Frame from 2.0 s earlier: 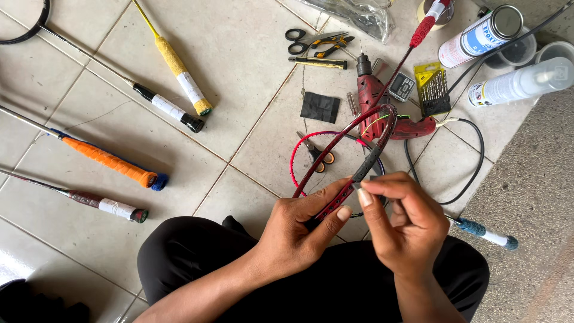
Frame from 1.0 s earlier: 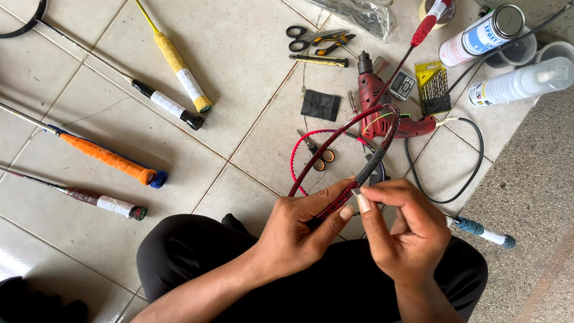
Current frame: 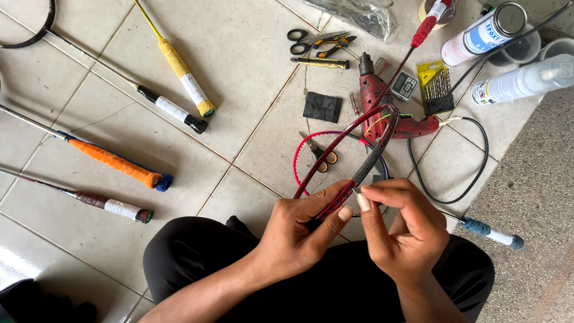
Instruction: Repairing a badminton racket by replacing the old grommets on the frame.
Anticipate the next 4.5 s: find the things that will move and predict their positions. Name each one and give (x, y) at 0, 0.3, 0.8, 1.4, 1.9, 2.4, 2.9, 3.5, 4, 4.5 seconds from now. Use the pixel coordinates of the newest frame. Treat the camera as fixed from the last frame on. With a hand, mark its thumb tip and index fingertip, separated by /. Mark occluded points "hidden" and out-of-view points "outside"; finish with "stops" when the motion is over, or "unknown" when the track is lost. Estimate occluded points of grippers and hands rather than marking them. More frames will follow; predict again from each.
dark red badminton racket: (378, 108) (376, 108) (370, 99) (376, 102) (376, 102) (377, 104) (376, 104) (372, 105) (370, 105) (356, 97)
small gray blade piece: (357, 190) (351, 196) (360, 192) (356, 186) (344, 197) (343, 198) (343, 196) (344, 193) (366, 188) (372, 153)
left hand: (349, 212)/(356, 182) (350, 213)/(356, 185) (327, 188)/(334, 167) (342, 204)/(347, 174) (342, 203)/(344, 168) (345, 206)/(351, 172) (345, 206)/(351, 173) (345, 204)/(349, 177) (341, 199)/(344, 187) (296, 149)/(272, 190)
right hand: (365, 195)/(365, 191) (361, 202)/(360, 195) (368, 193)/(366, 191) (364, 195)/(362, 183) (352, 199)/(349, 192) (351, 198)/(343, 206) (352, 199)/(344, 206) (353, 195)/(345, 204) (374, 191)/(366, 200) (380, 153)/(382, 158)

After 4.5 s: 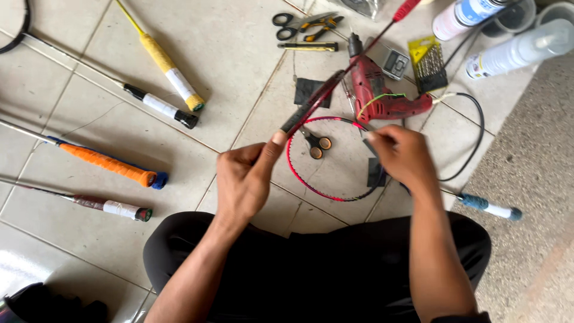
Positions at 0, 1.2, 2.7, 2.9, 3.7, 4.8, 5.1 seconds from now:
dark red badminton racket: (339, 77) (387, 94) hidden (404, 114) (411, 114) (401, 107) (407, 106)
small gray blade piece: (365, 135) hidden (341, 158) stops
plastic tub of black grommets: (556, 14) (556, 14) outside (571, 78) (448, 145) (443, 135) (443, 135)
clear lid with orange sticker: hidden hidden outside (564, 77) (446, 142) (427, 165) (427, 165)
left hand: (282, 135)/(261, 178) (347, 193)/(342, 193) unknown
right hand: (371, 134)/(374, 139) (362, 169)/(339, 167) outside/(560, 58) (564, 92)/(552, 101) (447, 141)/(461, 122) (464, 174)/(469, 165) (452, 141)/(454, 137)

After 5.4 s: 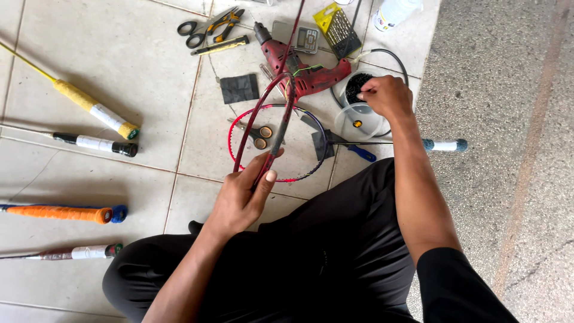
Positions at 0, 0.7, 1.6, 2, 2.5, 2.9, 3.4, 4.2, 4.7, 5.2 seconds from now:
dark red badminton racket: (283, 75) (253, 80) (238, 80) (236, 82) (236, 83) (237, 83) (241, 82) (242, 84) stops
left hand: (270, 175)/(281, 152) (257, 176)/(262, 161) (253, 178)/(258, 155) (253, 179)/(258, 158) (254, 181)/(259, 160) (253, 180)/(257, 156) (257, 180)/(260, 152) (258, 180)/(262, 154) stops
right hand: (362, 96)/(361, 90) (308, 145)/(316, 148) (272, 166)/(282, 169) (275, 167)/(285, 170) (277, 169)/(289, 170) (281, 163)/(286, 160) (284, 164)/(290, 159) (285, 167)/(293, 164) (280, 163)/(287, 160) (281, 165)/(282, 170)

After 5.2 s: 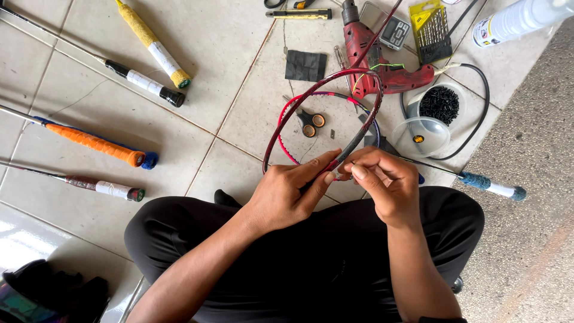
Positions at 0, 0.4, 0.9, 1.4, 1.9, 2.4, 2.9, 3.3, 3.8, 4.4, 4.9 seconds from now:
dark red badminton racket: (352, 69) (354, 71) (352, 72) (358, 72) (388, 71) (389, 66) (378, 62) (359, 64) stops
left hand: (329, 179)/(339, 155) (331, 181)/(341, 157) (329, 186)/(345, 155) (332, 188)/(348, 159) (341, 184)/(351, 155) (343, 179)/(351, 152) (337, 172)/(351, 148) (325, 172)/(340, 147) (328, 172)/(344, 144) stops
right hand: (353, 169)/(350, 174) (353, 168)/(350, 175) (346, 168)/(349, 173) (347, 169)/(350, 166) (462, 102)/(469, 98) (452, 100)/(453, 100) (460, 92)/(457, 97) (361, 156)/(363, 167) (354, 160)/(352, 169) (351, 158)/(351, 168) (349, 158)/(352, 169)

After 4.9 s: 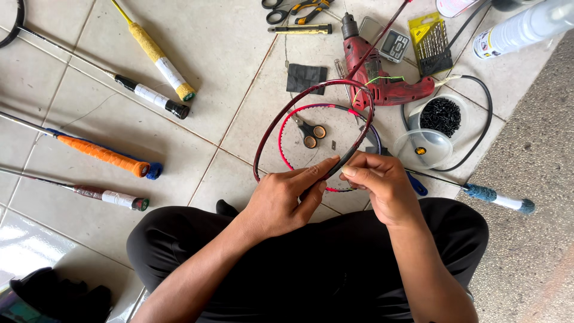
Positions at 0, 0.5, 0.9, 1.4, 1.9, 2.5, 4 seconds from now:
dark red badminton racket: (348, 81) (351, 82) (360, 81) (353, 80) (349, 80) (349, 82) (372, 87)
right hand: (344, 171)/(348, 181) (338, 169)/(350, 167) (340, 168)/(345, 167) (349, 167)/(351, 159) (347, 163)/(352, 158) (345, 168)/(350, 162) (458, 116)/(462, 112)

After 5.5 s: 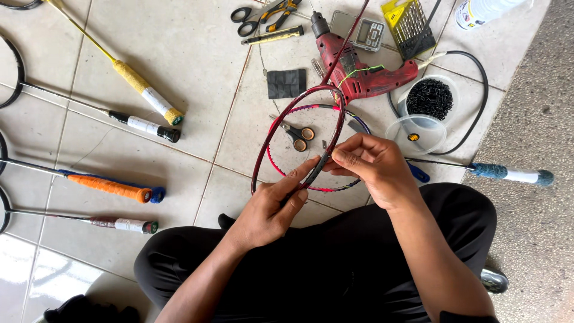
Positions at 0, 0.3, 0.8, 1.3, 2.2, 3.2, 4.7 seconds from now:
dark red badminton racket: (323, 86) (322, 86) (320, 86) (319, 88) (334, 92) (317, 90) (296, 99)
left hand: (302, 197)/(316, 162) (303, 196)/(318, 161) (302, 197)/(317, 161) (301, 197)/(316, 162) (312, 200)/(331, 165) (297, 194)/(312, 160) (292, 198)/(308, 161)
right hand: (333, 154)/(334, 155) (333, 154)/(334, 153) (332, 158)/(337, 157) (330, 159)/(329, 149) (436, 106)/(444, 100) (350, 149)/(349, 143) (319, 161)/(323, 156)

